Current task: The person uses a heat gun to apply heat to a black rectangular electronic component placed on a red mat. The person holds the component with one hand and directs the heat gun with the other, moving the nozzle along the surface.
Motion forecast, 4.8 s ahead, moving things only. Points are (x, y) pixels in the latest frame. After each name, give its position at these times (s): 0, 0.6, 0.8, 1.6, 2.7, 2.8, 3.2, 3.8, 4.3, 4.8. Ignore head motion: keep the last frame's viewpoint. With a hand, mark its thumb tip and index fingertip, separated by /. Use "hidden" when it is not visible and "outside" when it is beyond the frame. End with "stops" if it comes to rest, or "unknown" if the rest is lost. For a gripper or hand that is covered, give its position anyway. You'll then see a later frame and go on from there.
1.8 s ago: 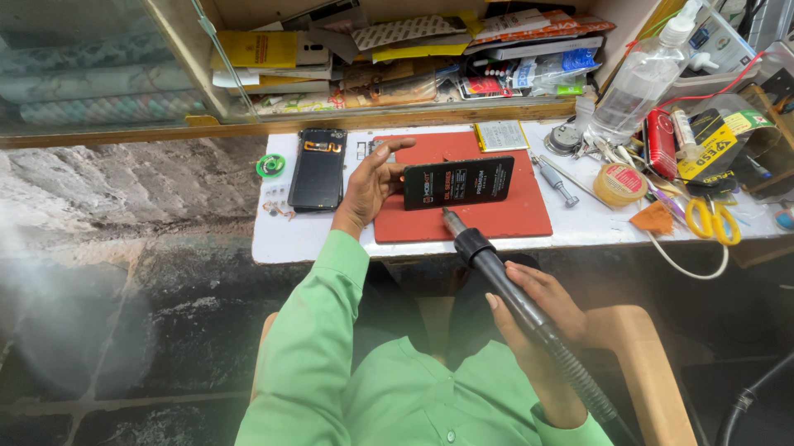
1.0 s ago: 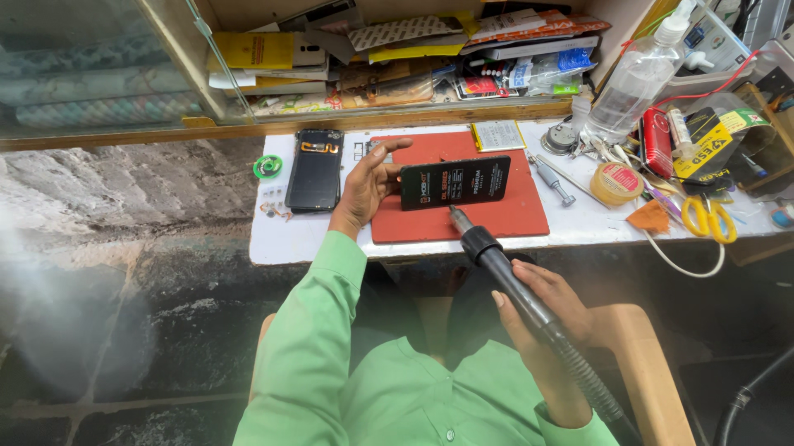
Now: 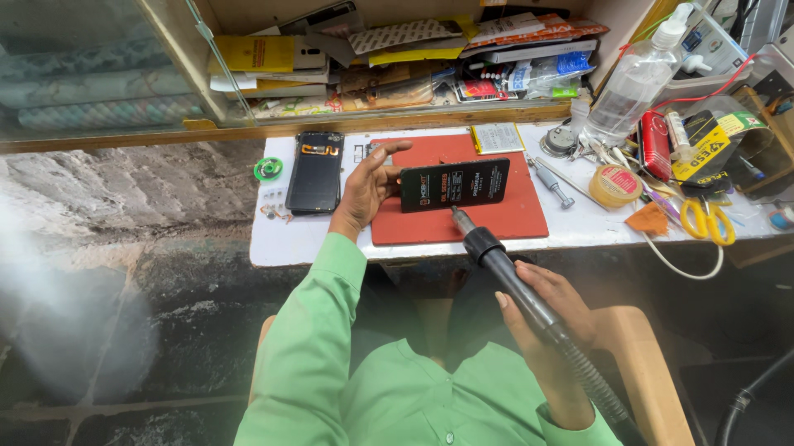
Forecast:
black heat gun with hose: (511, 279) (521, 277) (521, 276) (528, 275) (529, 278) (535, 275) (534, 276) (543, 274) stops
right hand: (502, 295)/(523, 268) (512, 293)/(534, 267) (511, 293)/(533, 266) (521, 293)/(542, 267) (521, 294)/(540, 268) (525, 293)/(547, 267) (527, 295)/(547, 267) (533, 292)/(557, 265) stops

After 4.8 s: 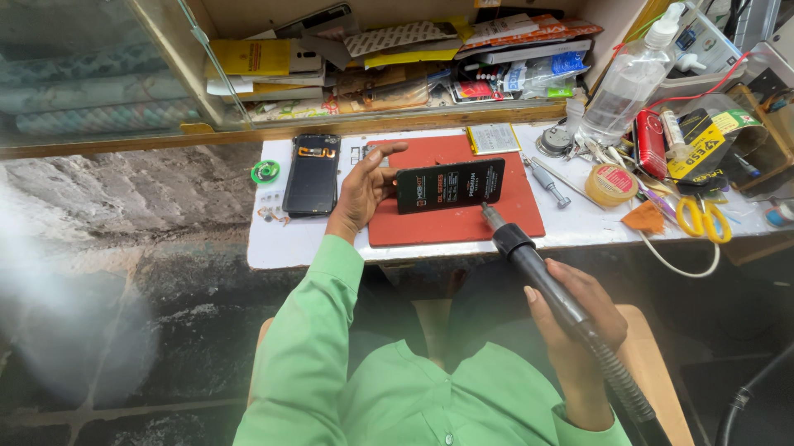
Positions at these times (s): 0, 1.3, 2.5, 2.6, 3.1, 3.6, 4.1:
black heat gun with hose: (540, 274) (551, 268) (553, 256) (552, 256) (556, 252) (556, 244) (557, 240)
right hand: (532, 291)/(553, 265) (540, 284)/(564, 259) (543, 272)/(565, 246) (543, 272)/(566, 246) (547, 268)/(572, 242) (549, 262)/(573, 237) (549, 258)/(572, 235)

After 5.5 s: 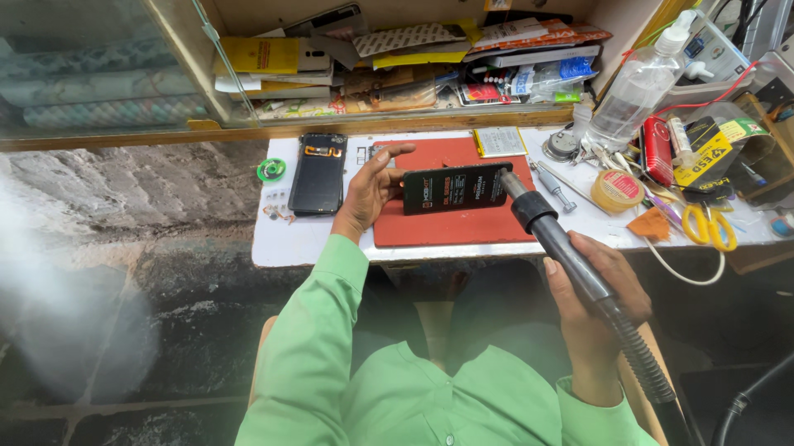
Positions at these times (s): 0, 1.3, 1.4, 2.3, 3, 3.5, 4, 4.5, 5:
black heat gun with hose: (557, 244) (540, 244) (537, 244) (524, 246) (521, 245) (514, 247) stops
left hand: (383, 156)/(411, 146) (384, 155)/(411, 146) (384, 156)/(411, 147) (383, 156)/(410, 147) (383, 156)/(410, 146) (382, 157)/(411, 147) (383, 157)/(410, 147) (412, 186)/(413, 149) (417, 182)/(413, 147)
right hand: (552, 260)/(577, 234) (535, 263)/(560, 235) (533, 265)/(557, 237) (520, 267)/(542, 239) (517, 266)/(540, 239) (510, 267)/(532, 238) stops

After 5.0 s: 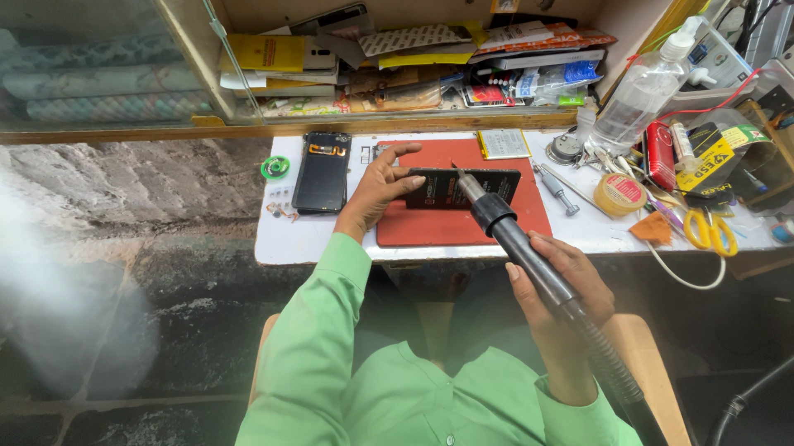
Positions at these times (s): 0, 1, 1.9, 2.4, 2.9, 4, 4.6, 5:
black heat gun with hose: (517, 245) (506, 245) (493, 247) (491, 246) (482, 244) (474, 244) stops
left hand: (422, 182)/(419, 148) (404, 161)/(418, 149) (396, 155)/(417, 147) stops
right hand: (512, 266)/(536, 238) (502, 266)/(522, 238) (489, 265)/(508, 236) (486, 265)/(507, 236) (480, 264)/(498, 234) (467, 262)/(485, 231) stops

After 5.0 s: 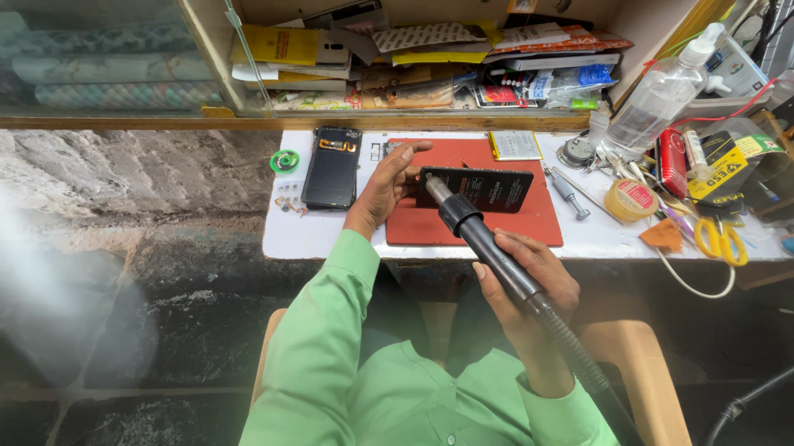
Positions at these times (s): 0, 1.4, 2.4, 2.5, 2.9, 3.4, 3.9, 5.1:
black heat gun with hose: (486, 248) (480, 267) (480, 267) (479, 272) (478, 274) (488, 275) (501, 275) (497, 276)
left hand: (407, 151)/(429, 146) (408, 151)/(429, 145) (399, 154)/(417, 138) stops
right hand: (480, 267)/(501, 236) (469, 285)/(488, 252) (470, 285)/(490, 255) (467, 287)/(487, 256) (467, 288)/(486, 259) (476, 289)/(495, 260) (491, 290)/(511, 262) (489, 293)/(509, 265)

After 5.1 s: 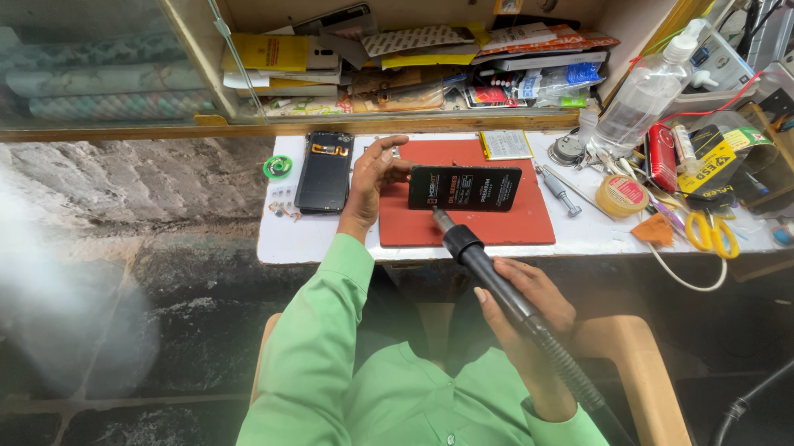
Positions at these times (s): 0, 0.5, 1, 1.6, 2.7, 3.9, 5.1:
black heat gun with hose: (489, 274) (493, 275) (521, 276) (510, 275) (538, 277) (566, 278) (568, 272)
left hand: (389, 155)/(405, 140) (388, 154)/(404, 140) (389, 155)/(405, 141) (388, 154)/(404, 141) (389, 155)/(405, 143) (409, 167)/(407, 139) (423, 182)/(417, 152)
right hand: (481, 291)/(499, 263) (484, 292)/(503, 264) (514, 290)/(533, 263) (502, 290)/(522, 264) (529, 292)/(551, 267) (555, 293)/(581, 269) (558, 284)/(584, 260)

